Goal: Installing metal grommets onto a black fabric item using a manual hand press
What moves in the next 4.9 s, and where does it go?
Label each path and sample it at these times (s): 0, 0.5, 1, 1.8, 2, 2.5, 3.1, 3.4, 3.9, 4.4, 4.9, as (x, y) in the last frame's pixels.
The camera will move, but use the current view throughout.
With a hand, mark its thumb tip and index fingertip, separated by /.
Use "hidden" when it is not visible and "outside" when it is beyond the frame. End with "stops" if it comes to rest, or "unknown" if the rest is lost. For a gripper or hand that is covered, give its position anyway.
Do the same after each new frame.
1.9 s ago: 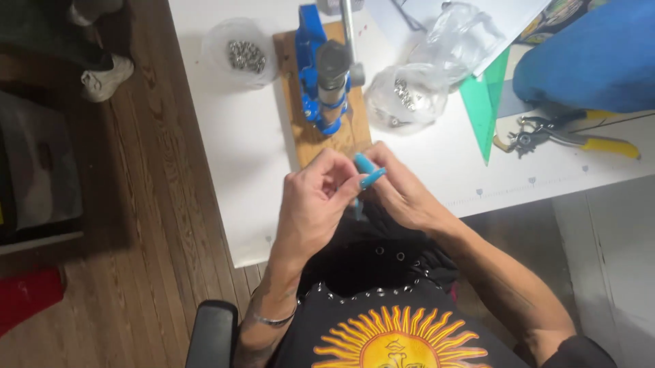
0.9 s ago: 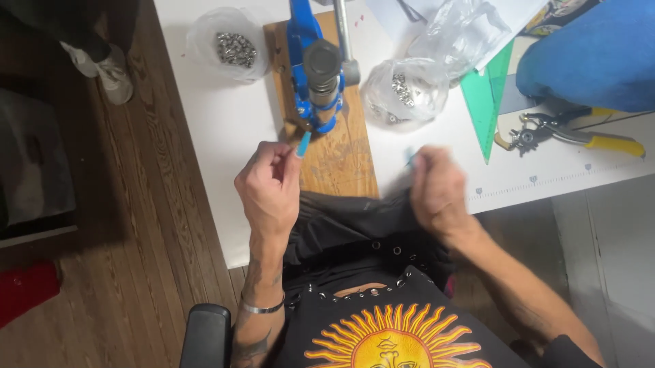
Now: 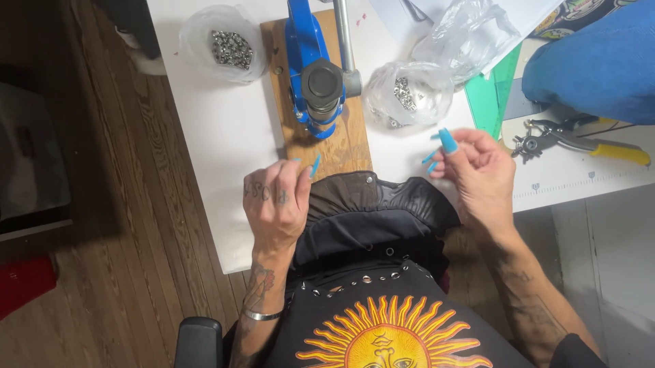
black fabric garment: (366, 223) (363, 220) (304, 232) (344, 243) (353, 238) (360, 238) (357, 252) (360, 250) (362, 254) (359, 263) (357, 265)
left hand: (311, 166)/(297, 160) (304, 204)/(291, 201) (351, 243)/(363, 249) (308, 199)/(285, 180) (331, 194)/(295, 183) (325, 194)/(309, 196) (325, 198)/(313, 207) (328, 193)/(317, 200) (335, 190)/(331, 199) (347, 222)/(342, 212) (344, 216)/(330, 216)
right hand: (448, 138)/(452, 136) (469, 177)/(465, 170) (365, 234)/(366, 229) (394, 171)/(397, 172) (388, 158)/(391, 159) (387, 162)/(385, 163) (343, 171)/(343, 167) (356, 154)/(360, 159) (348, 171)/(360, 174) (348, 174)/(359, 176) (350, 177)/(354, 174)

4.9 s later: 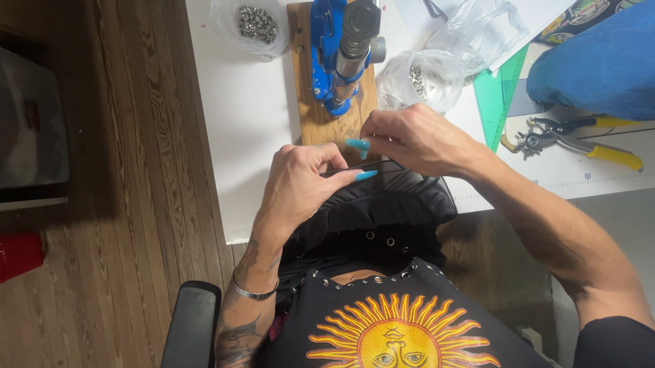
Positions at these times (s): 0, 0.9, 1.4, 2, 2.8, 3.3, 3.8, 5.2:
black fabric garment: (370, 217) (364, 224) (356, 229) (357, 237) (350, 239) (347, 244) (347, 244) (303, 275)
left hand: (359, 175)/(345, 176) (356, 174)/(345, 174) (352, 183)/(342, 185) (348, 192)/(337, 192) (337, 200)/(324, 196) (348, 203)/(335, 204) (345, 197)/(337, 197) (293, 231)/(290, 228)
right hand: (366, 142)/(370, 141) (364, 161)/(358, 159) (359, 188)/(358, 171) (360, 179)/(358, 183) (358, 173)/(356, 176) (349, 186)/(350, 185) (349, 188)/(351, 188) (267, 39)/(256, 9)

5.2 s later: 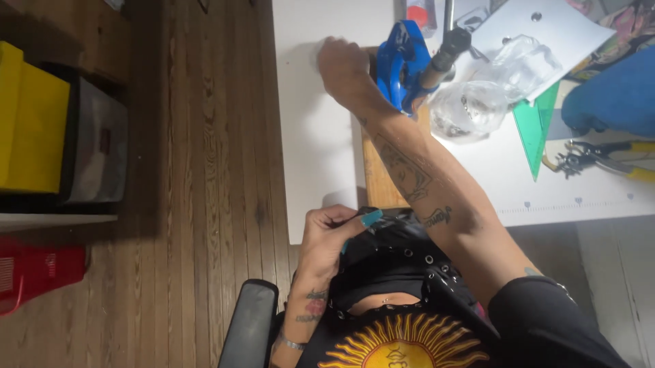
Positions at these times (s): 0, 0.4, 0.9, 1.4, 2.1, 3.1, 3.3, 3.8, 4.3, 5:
black fabric garment: (389, 250) (401, 249) (410, 243) (437, 229) (435, 219) (430, 237) (432, 241) (437, 242) stops
small silver grommet: hidden hidden hidden hidden (450, 200) (433, 201) (435, 201) hidden hidden hidden
left hand: (372, 219)/(370, 216) (382, 212)/(375, 216) (386, 210)/(385, 212) (424, 192)/(419, 194) (437, 205)/(432, 205) (433, 207)/(432, 207) (435, 205)/(433, 207) (436, 204)/(435, 209) (432, 204)/(417, 218) (437, 209)/(431, 216)
right hand: (337, 75)/(331, 54) (359, 64)/(342, 69) (368, 154)/(350, 146) (451, 174)/(449, 166) (462, 191)/(461, 185) (442, 203)/(442, 206) (441, 203)/(441, 207) (441, 201)/(440, 205) (441, 209)/(436, 205) (440, 207)/(454, 200)

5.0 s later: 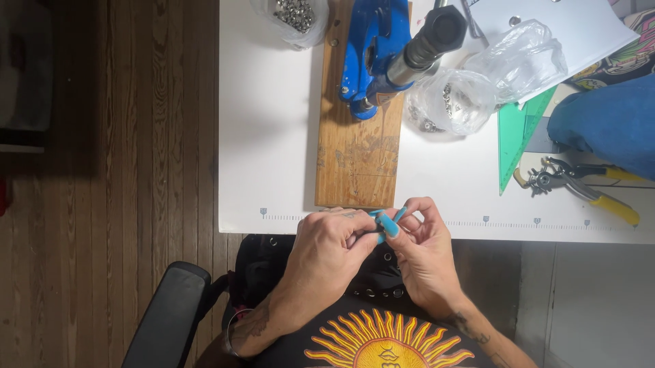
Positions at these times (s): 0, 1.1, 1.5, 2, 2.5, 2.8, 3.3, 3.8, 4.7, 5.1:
black fabric garment: (377, 276) (371, 284) (371, 285) (378, 289) (374, 291) (365, 287) (357, 288) (370, 242) (363, 210) (362, 210)
small silver grommet: hidden hidden hidden hidden hidden hidden (372, 239) (379, 165) hidden hidden
left hand: (381, 234)/(372, 242) (372, 245)/(377, 241) (369, 243)/(376, 242) (369, 248)/(369, 251) (368, 252)/(366, 257) (371, 256)/(370, 252) (360, 250)/(380, 241) (348, 166)/(351, 180) (330, 92)/(334, 119) (329, 94)/(334, 117)
right hand: (388, 227)/(405, 219) (381, 235)/(368, 226) (382, 237)/(371, 231) (384, 240)/(375, 233) (380, 246)/(371, 238) (378, 243)/(368, 235) (386, 243)/(374, 239) (409, 151)/(400, 169) (400, 87)/(389, 106) (399, 89)/(388, 109)

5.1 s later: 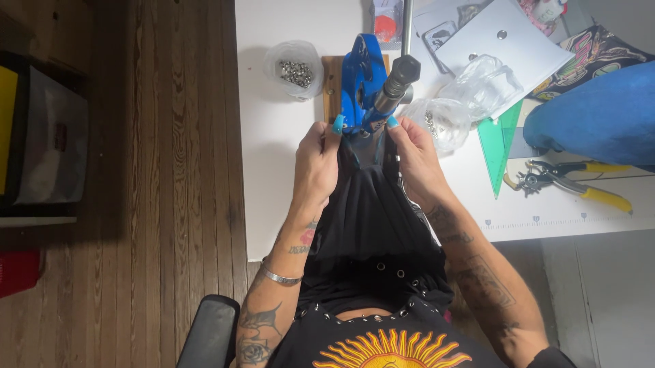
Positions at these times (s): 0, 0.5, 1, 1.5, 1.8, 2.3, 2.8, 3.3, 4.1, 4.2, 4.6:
black fabric garment: (372, 217) (373, 219) (375, 221) (374, 217) (376, 219) (372, 218) (372, 222) (373, 224) (383, 219) (384, 220) (387, 227)
steel lever of the hand press: (407, 27) (407, 27) (410, 13) (431, 22) (444, 52) (446, 104) (439, 116) outside outside stops
left hand: (333, 126)/(339, 144) (336, 129)/(336, 140) (338, 128)/(342, 142) (337, 127)/(338, 138) (337, 128)/(338, 139) (336, 130)/(340, 141) (332, 131)/(336, 143) (334, 129)/(335, 142) (339, 113)/(344, 133) stops
right hand: (387, 115)/(380, 132) (383, 127)/(384, 142) outside outside outside (624, 209)/(547, 198) (599, 226)/(520, 228) outside (386, 123)/(384, 143) (391, 123)/(389, 143) (398, 112)/(394, 137)

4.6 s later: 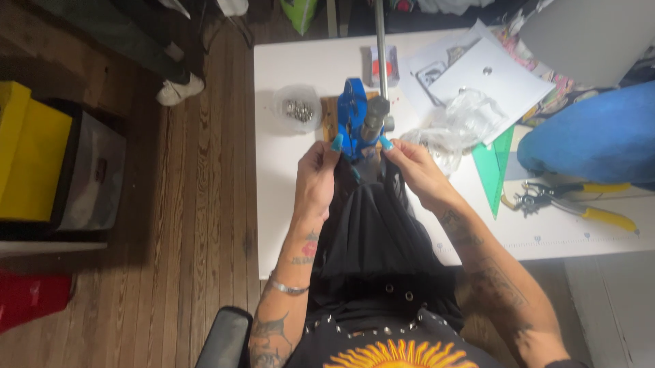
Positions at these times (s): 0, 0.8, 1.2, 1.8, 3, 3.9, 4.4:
black fabric garment: (377, 240) (364, 277) (371, 277) (380, 282) (323, 311) (330, 316) (331, 314)
cylindrical metal press die: hidden (369, 224) (381, 239) (389, 254) (377, 305) (376, 300) (382, 298)
left hand: (335, 141)/(338, 158) (377, 236)/(367, 225) (374, 247)/(372, 246) (385, 251)/(374, 253) (367, 310)/(377, 305) (372, 305)/(373, 303) (372, 301)/(376, 301)
right hand: (382, 138)/(380, 159) (384, 212)/(390, 227) (417, 221)/(396, 234) (392, 243)/(412, 260) (380, 317)/(377, 306) (382, 289)/(380, 295) (386, 306)/(388, 291)

